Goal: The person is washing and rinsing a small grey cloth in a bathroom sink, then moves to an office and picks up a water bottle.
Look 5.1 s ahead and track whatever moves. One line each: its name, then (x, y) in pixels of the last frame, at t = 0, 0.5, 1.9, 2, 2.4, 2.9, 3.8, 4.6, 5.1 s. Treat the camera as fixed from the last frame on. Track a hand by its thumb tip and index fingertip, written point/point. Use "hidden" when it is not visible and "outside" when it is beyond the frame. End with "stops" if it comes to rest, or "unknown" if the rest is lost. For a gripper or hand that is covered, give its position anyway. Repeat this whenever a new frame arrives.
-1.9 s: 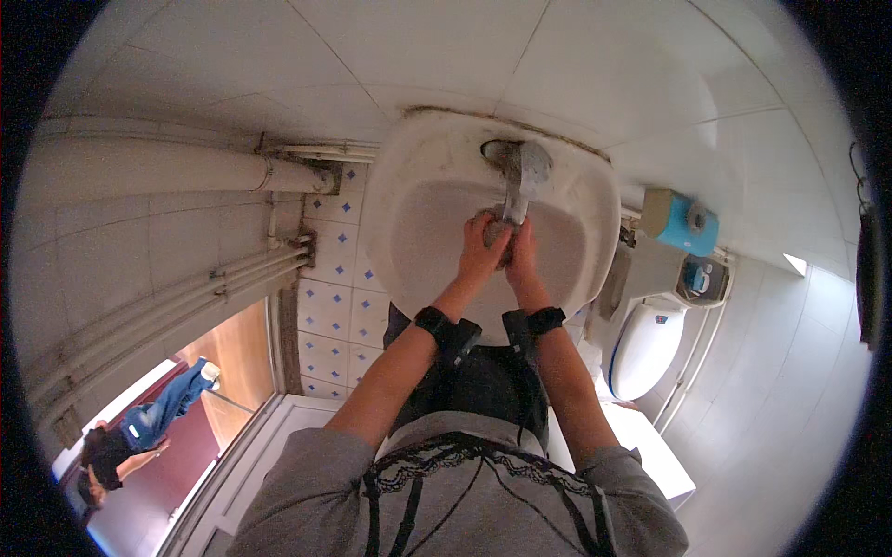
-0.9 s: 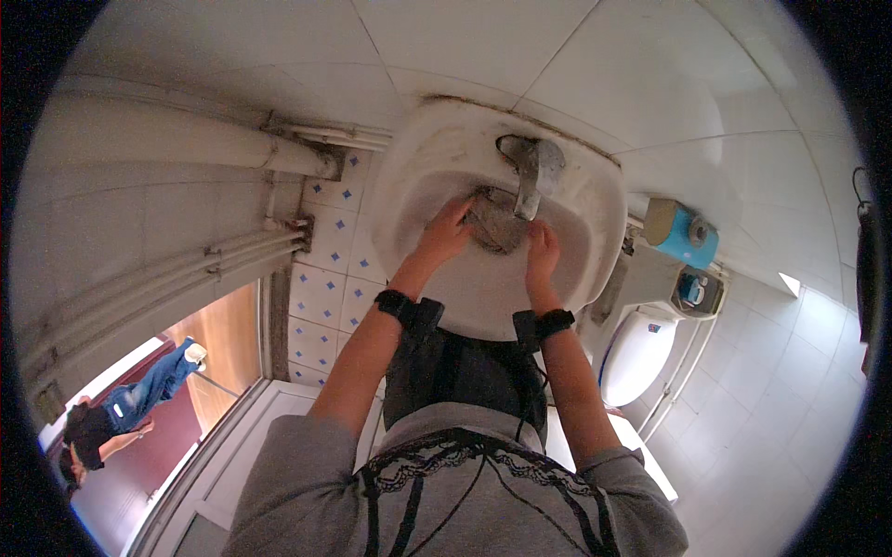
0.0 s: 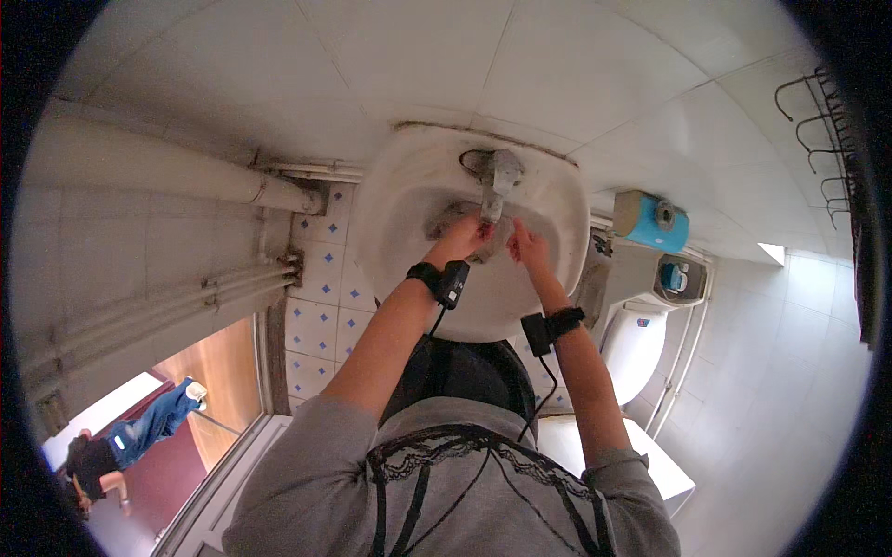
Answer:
small grey cloth: (457, 223) (457, 223) (457, 223) (457, 223) (457, 223) (457, 223) (457, 223) (469, 234) (475, 234)
left hand: (482, 212)/(490, 216) (511, 215)/(515, 220) (477, 209)/(487, 212) (490, 208)/(501, 213) (473, 244)/(474, 241) (460, 264)/(456, 251) (465, 220)/(474, 230) (473, 257)/(476, 229) (460, 244)/(471, 231)
right hand: (512, 225)/(507, 238) (540, 223)/(535, 219) (498, 224)/(497, 225) (530, 213)/(535, 197) (501, 218)/(497, 185) (507, 261)/(508, 244) (513, 251)/(508, 247) (476, 255)/(479, 228) (524, 260)/(521, 249)

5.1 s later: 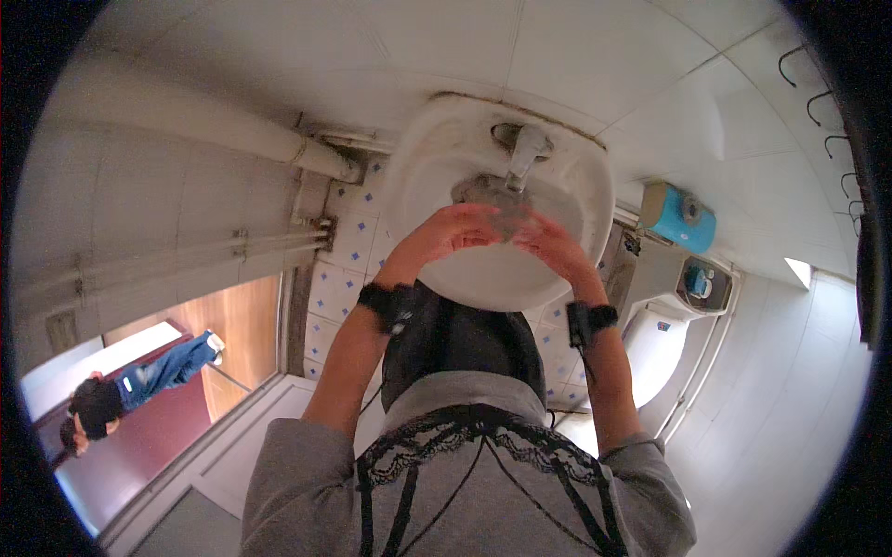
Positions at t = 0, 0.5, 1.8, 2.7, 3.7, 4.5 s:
left hand: (474, 209)/(487, 198) (452, 250)/(456, 231) (372, 263)/(382, 255) (505, 189)/(502, 193) (481, 220)/(495, 164) (484, 218)/(489, 194)
right hand: (540, 234)/(538, 224) (517, 246)/(524, 233) (489, 221)/(512, 185) (481, 244)/(509, 207) (507, 237)/(510, 205) (504, 218)/(508, 198)

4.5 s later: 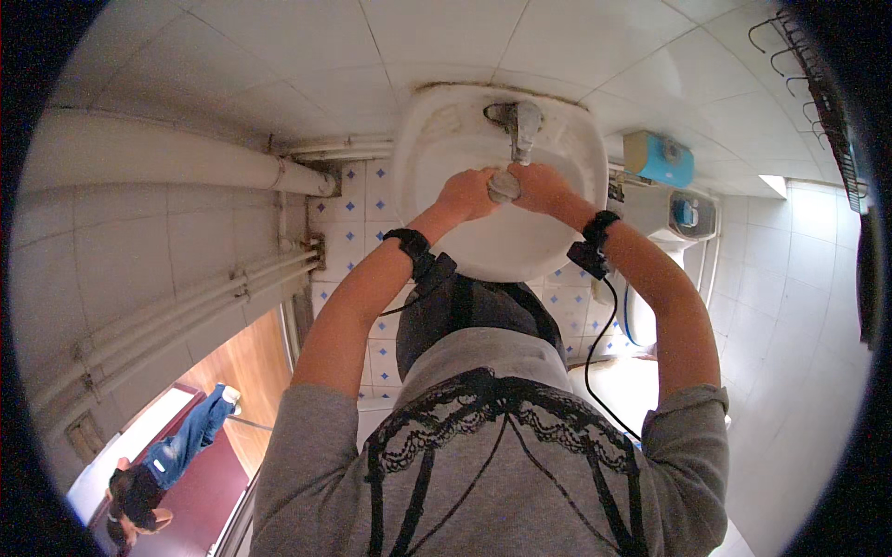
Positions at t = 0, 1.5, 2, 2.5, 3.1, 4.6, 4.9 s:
small grey cloth: (503, 187) (521, 179) (519, 162) (556, 148) (547, 140) (591, 195) (655, 175)
left hand: (497, 196)/(495, 172) (516, 189)/(512, 172) (513, 174)/(516, 151) (536, 199)/(537, 161) (514, 169)/(499, 143) (527, 108)/(582, 98) (521, 85)/(585, 71)
right hand: (515, 192)/(514, 172) (531, 171)/(530, 156) (534, 162)/(534, 117) (546, 128)/(533, 117) (555, 127)/(548, 117) (612, 172)/(575, 147) (653, 173)/(640, 149)

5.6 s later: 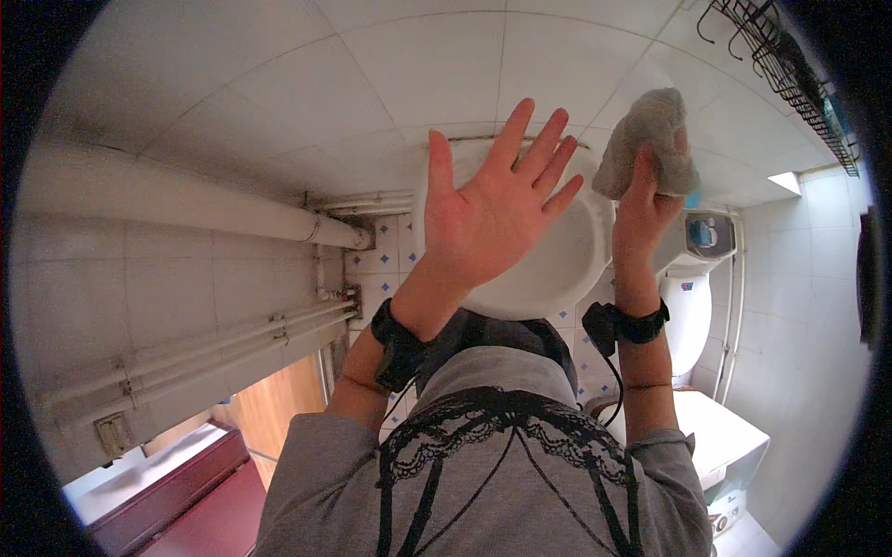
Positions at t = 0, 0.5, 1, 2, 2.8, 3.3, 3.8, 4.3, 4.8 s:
small grey cloth: (647, 143) (569, 159) (544, 186) (522, 185) (480, 251) (512, 232) stops
metal faucet lever: (526, 166) (526, 166) (526, 166) (526, 166) (526, 166) (526, 166) (534, 168) (508, 163) (526, 162)
left hand: (438, 128)/(529, 99) (466, 146)/(530, 128) (540, 176)/(540, 166) (490, 170)/(520, 166) (486, 248)/(483, 227) (484, 222)/(473, 212) (486, 265)/(488, 261) (469, 232)/(464, 225) (395, 243)/(431, 225)
right hand: (639, 145)/(667, 119) (581, 155)/(571, 134) (689, 143)/(644, 97) (610, 183)/(587, 136) (642, 199)/(627, 188) (616, 239)/(601, 222) (527, 185)/(524, 181) (520, 175)/(510, 181) (562, 190)/(548, 197)

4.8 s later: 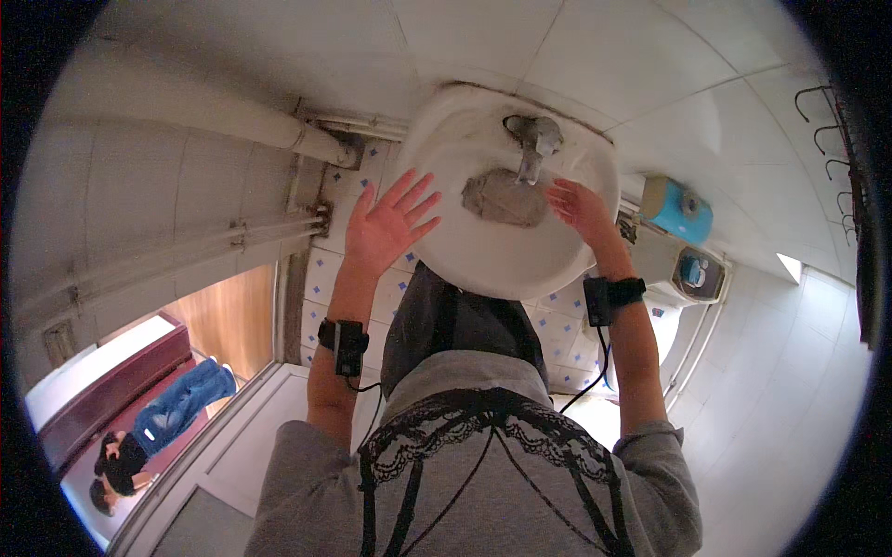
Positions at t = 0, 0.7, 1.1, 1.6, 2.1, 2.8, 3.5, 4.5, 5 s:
right hand: (571, 177)/(553, 177) (689, 542)/(759, 549) (686, 534)/outside outside (557, 154)/(556, 130) (547, 171)/(548, 141) (224, 380)/(224, 378) (243, 297)/(252, 310) (188, 268)/(194, 272)

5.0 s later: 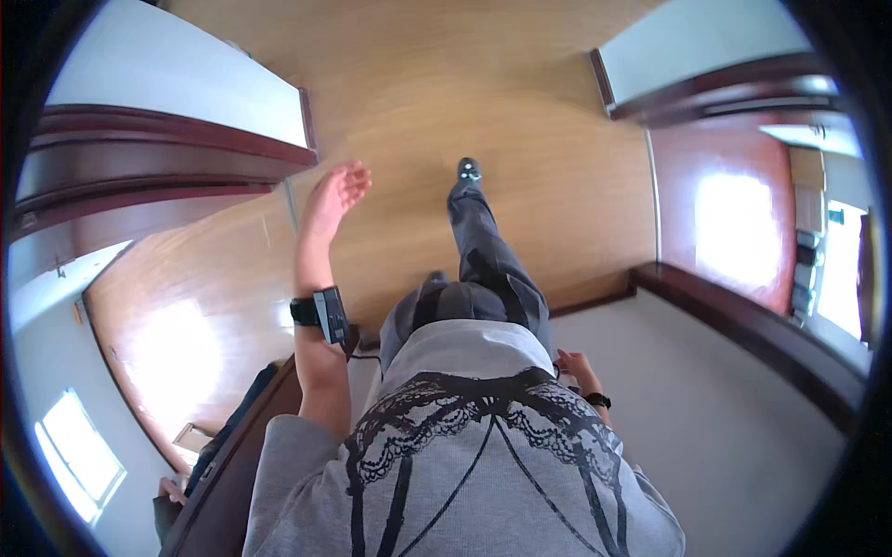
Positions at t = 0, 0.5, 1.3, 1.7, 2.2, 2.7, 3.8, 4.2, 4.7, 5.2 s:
left hand: (341, 165)/(358, 161) (293, 97)/(305, 96) outside (198, 9)/(205, 7) (152, 14)/(156, 13) (140, 28)/(144, 28) (103, 51)/(105, 50) (93, 60)/(96, 58) (86, 71)/(89, 68) unknown
right hand: (558, 346)/(555, 357) (537, 19)/(544, 25) unknown

